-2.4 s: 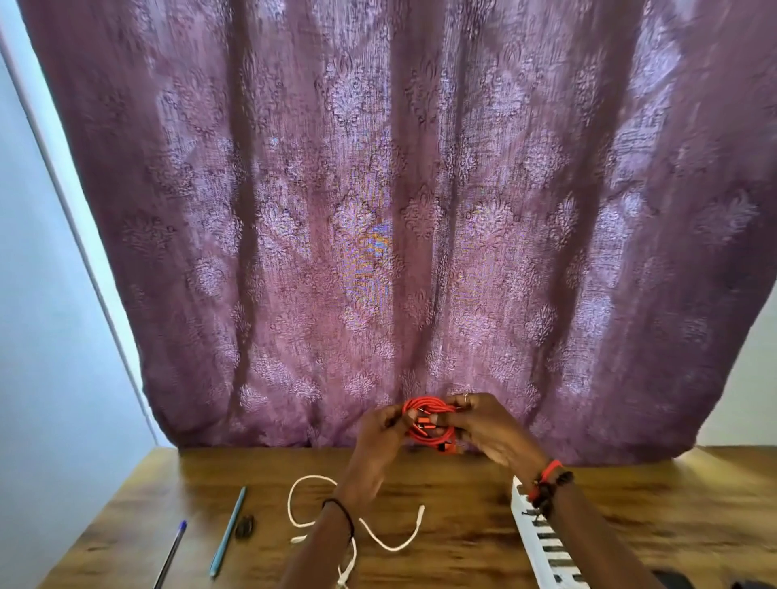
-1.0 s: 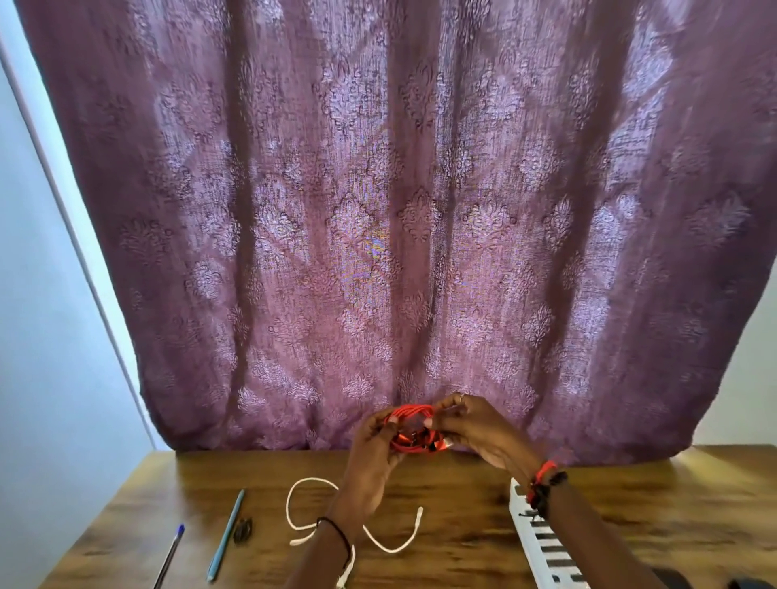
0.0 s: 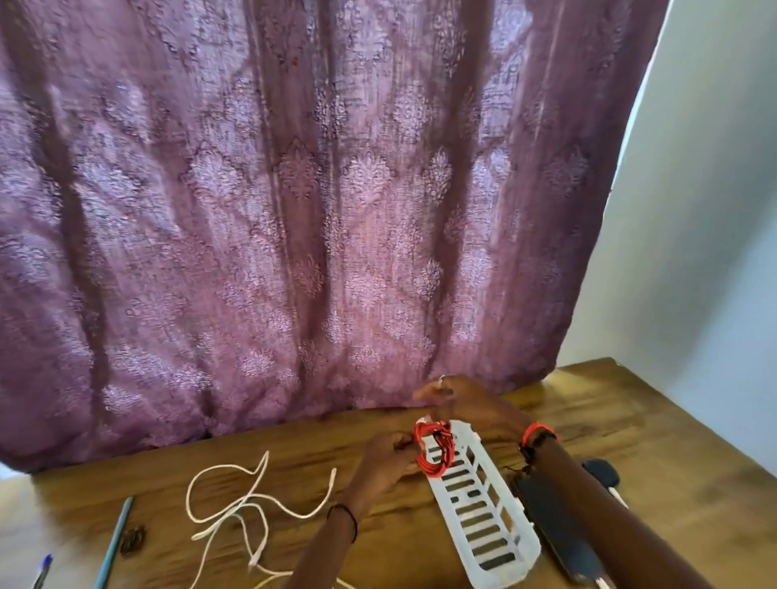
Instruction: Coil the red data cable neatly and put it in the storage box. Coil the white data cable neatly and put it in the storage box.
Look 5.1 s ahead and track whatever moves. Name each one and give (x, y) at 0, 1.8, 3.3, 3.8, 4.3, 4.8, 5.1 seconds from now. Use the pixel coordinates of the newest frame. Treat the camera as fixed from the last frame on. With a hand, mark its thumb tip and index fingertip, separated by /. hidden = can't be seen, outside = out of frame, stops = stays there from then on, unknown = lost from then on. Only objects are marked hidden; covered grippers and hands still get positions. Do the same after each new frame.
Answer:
red data cable: (435, 447) (451, 445) (446, 492) stops
white data cable: (246, 492) (246, 492) (246, 492) (256, 482) (292, 415) (302, 410) (325, 394)
left hand: (430, 445)/(423, 456) (443, 461)/(434, 451) (280, 464)/(266, 451) (254, 459)/(256, 458) (283, 383)/(278, 400) (290, 353)/(294, 367) (297, 341)/(312, 346)
right hand: (428, 419)/(419, 403) (465, 423)/(458, 424) (405, 456)/(393, 441) (319, 455)/(298, 425) (323, 358)/(316, 349) (318, 364)/(302, 345) (334, 320)/(328, 315)

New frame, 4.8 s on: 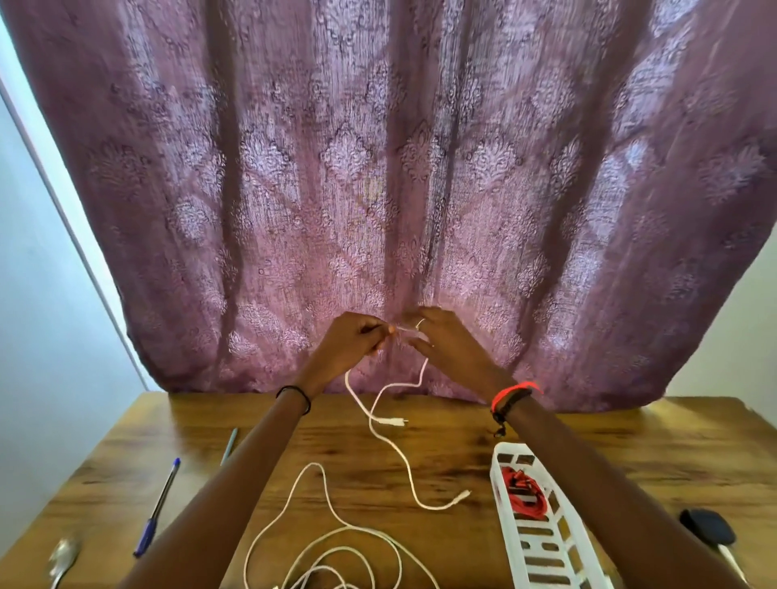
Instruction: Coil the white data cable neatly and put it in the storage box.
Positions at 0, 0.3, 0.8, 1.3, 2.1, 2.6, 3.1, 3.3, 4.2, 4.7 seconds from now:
white data cable: (391, 383) (416, 371) (451, 374) (451, 364) (418, 319) (428, 324) (430, 316) (424, 310) (385, 280) (389, 257)
left hand: (389, 327)/(391, 341) (400, 317)/(412, 324) (428, 305)/(446, 304) (425, 290)/(446, 279) (395, 274)/(407, 265) (389, 294)/(408, 300) (398, 272)/(420, 278) (403, 269)/(421, 274) (368, 223)/(378, 206) (394, 248)/(399, 255)
right hand: (412, 342)/(399, 322) (433, 303)/(427, 297) (430, 298)/(413, 281) (441, 294)/(434, 295) (421, 320)/(408, 306) (426, 282)/(411, 276) (422, 260)/(412, 252) (424, 264)/(414, 248) (393, 299)/(387, 277) (402, 287)/(402, 283)

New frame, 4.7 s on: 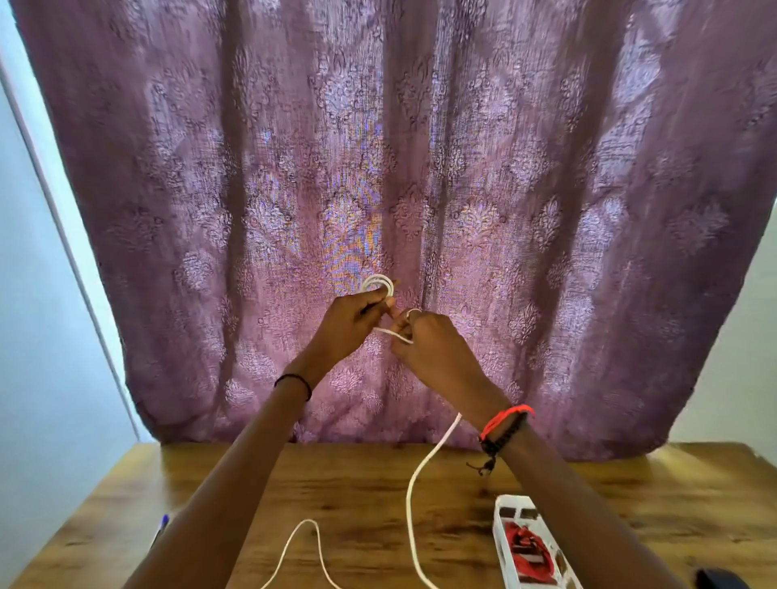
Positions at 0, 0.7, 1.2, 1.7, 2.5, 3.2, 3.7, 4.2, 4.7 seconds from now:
white data cable: (382, 310) (395, 310) (381, 278) (373, 274) (390, 325) (403, 311) (389, 307) (400, 324) (420, 345)
left hand: (388, 301)/(392, 307) (389, 307)/(412, 307) (376, 266)/(400, 248) (369, 250)/(388, 252) (390, 325)/(404, 335) (405, 305)/(422, 286) (389, 294)/(396, 281) (407, 330)/(413, 326) (427, 356)/(433, 341)
right hand: (395, 338)/(395, 334) (419, 284)/(414, 275) (408, 284)/(400, 272) (390, 330)/(379, 334) (426, 298)/(422, 291) (420, 307)/(412, 293) (395, 359)/(398, 383) (443, 364)/(427, 368) (466, 349)/(443, 338)

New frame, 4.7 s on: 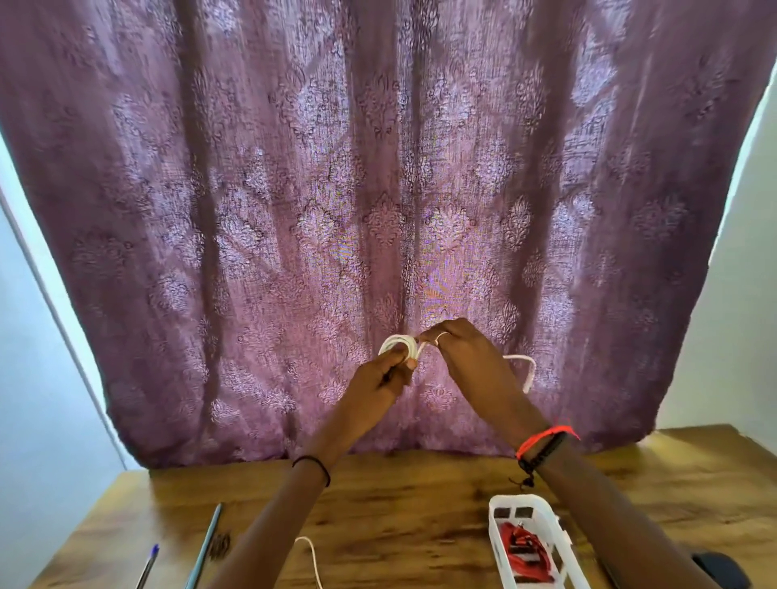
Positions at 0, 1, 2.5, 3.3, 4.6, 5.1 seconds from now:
white data cable: (399, 352) (420, 392) (394, 388) (390, 399) (409, 418) (408, 422)
left hand: (407, 363)/(413, 347) (412, 380)/(431, 374) (383, 371)/(398, 371) (380, 381)/(393, 376) (397, 410)/(410, 405) (399, 421)/(409, 419)
right hand: (445, 353)/(422, 343) (433, 380)/(433, 358) (410, 378)/(398, 372) (409, 386)/(407, 380) (411, 403)/(418, 424) (418, 409)/(416, 411)

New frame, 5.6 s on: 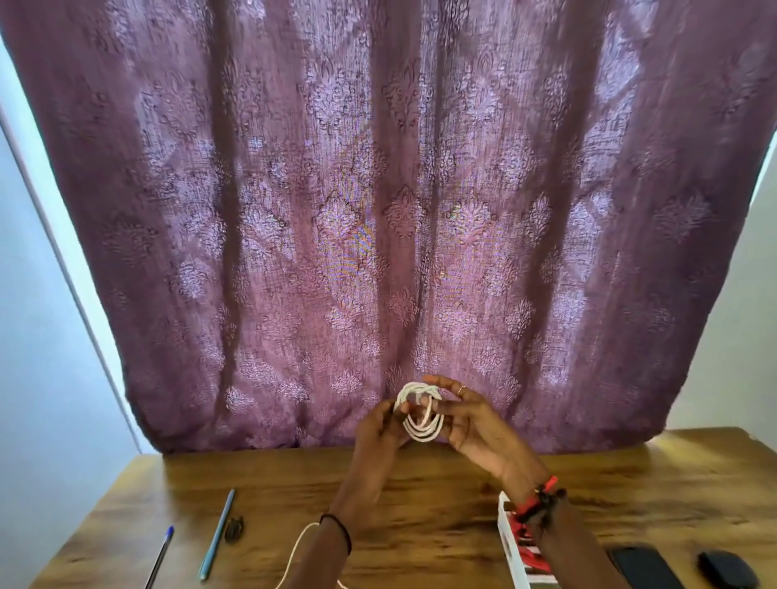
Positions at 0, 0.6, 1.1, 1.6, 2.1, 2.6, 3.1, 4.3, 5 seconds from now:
white data cable: (420, 410) (410, 400) (401, 402) (406, 399) (423, 403) (421, 408) (426, 406) (434, 416) (436, 418)
left hand: (410, 408)/(417, 406) (394, 406)/(401, 410) (385, 410)/(391, 404) (396, 408)/(403, 403) (413, 416)/(420, 409) (407, 416)/(417, 411) (419, 418)/(430, 401) (444, 435)/(436, 424) (454, 442)/(454, 424)
right hand: (426, 406)/(422, 382) (422, 399)/(420, 395) (429, 394)/(423, 400) (446, 391)/(441, 388) (436, 394)/(437, 397) (425, 401)/(427, 403) (432, 415)/(425, 406) (459, 403)/(462, 402) (447, 407)/(447, 385)

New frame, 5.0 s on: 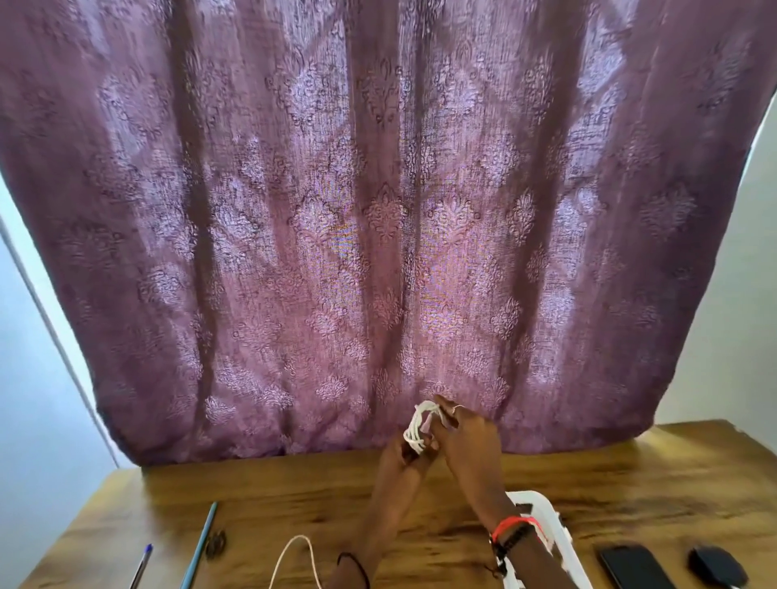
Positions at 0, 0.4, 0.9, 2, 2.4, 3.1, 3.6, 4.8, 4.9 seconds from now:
white data cable: (421, 425) (412, 417) (417, 412) (417, 409) (408, 403) (407, 424) (444, 463) (545, 564) (546, 566)
left hand: (441, 449)/(440, 431) (411, 430)/(414, 426) (415, 424)/(421, 417) (403, 420)/(417, 416) (407, 422)/(417, 413) (403, 429)/(412, 419) (444, 481)/(453, 471) (542, 586)/outside (538, 578)/outside
right hand: (432, 412)/(433, 390) (422, 415)/(425, 399) (428, 407)/(430, 393) (426, 408)/(421, 399) (405, 421)/(417, 393) (409, 431)/(428, 393) (461, 480)/(450, 457) (566, 552)/(547, 534) (562, 549)/(542, 533)

